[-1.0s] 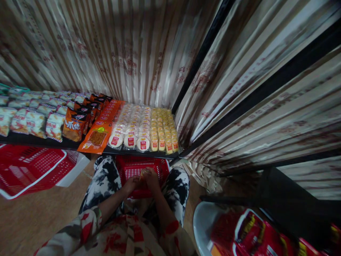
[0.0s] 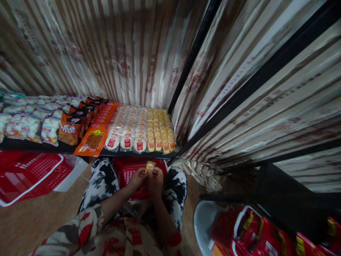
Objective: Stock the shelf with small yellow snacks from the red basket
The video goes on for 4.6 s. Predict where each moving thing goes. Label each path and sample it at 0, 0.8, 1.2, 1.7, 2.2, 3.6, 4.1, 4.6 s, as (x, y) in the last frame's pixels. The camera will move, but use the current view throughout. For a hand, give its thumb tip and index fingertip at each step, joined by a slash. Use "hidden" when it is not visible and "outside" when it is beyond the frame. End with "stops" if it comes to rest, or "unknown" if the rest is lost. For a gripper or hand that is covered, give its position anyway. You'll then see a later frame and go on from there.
small yellow snack packet: (150, 167) (156, 157) (158, 152) (160, 149) stops
left hand: (151, 175)/(149, 171) (154, 165)/(155, 160) (156, 160)/(157, 156) (157, 157)/(157, 153) (157, 154)/(156, 150) (157, 154)/(157, 153) (158, 154)/(157, 152) (158, 154)/(154, 144)
right hand: (151, 170)/(153, 169) (158, 164)/(159, 160) (161, 162)/(160, 157) (161, 161)/(159, 156) (162, 159)/(158, 153) (162, 160)/(159, 154) stops

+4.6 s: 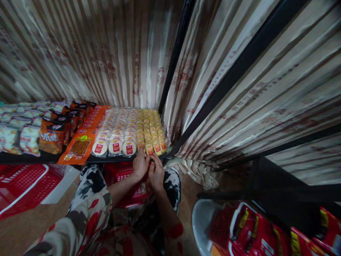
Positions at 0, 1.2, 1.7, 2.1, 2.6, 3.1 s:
left hand: (148, 156)/(144, 146) (148, 156)/(146, 147) (148, 156)/(148, 148) (149, 156)/(150, 154) (149, 157)/(151, 155) (148, 160)/(151, 157)

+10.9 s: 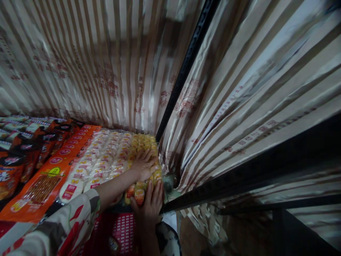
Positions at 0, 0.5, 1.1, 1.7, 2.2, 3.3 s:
left hand: (158, 167)/(157, 158) (156, 164)/(157, 155) (152, 163)/(152, 153) (139, 170)/(140, 157) (139, 167)/(142, 157) (140, 149)/(142, 142)
right hand: (131, 196)/(151, 182) (132, 195)/(149, 180) (138, 199)/(152, 183) (139, 150)/(144, 141) (139, 147)/(144, 141) (143, 141)/(147, 136)

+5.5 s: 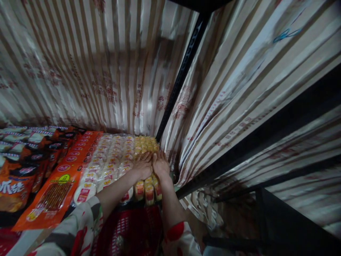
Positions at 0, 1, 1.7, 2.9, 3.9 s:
left hand: (153, 167)/(156, 159) (153, 204)/(158, 189) (144, 193)/(145, 178) (131, 180)/(130, 161) (104, 183)/(103, 165)
right hand: (155, 157)/(156, 154) (155, 200)/(159, 187) (146, 170)/(147, 165) (117, 158)/(120, 155) (86, 177)/(98, 168)

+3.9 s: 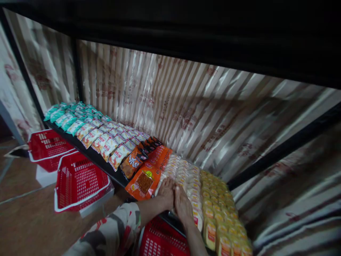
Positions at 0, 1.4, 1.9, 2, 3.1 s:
left hand: (178, 199)/(177, 182) (108, 156)/(114, 146) (95, 159)/(101, 151) (93, 158)/(99, 150) (70, 126)/(74, 121)
right hand: (178, 187)/(176, 182) (102, 161)/(111, 160) (85, 163)/(98, 165) (85, 163)/(96, 166) (67, 119)/(76, 126)

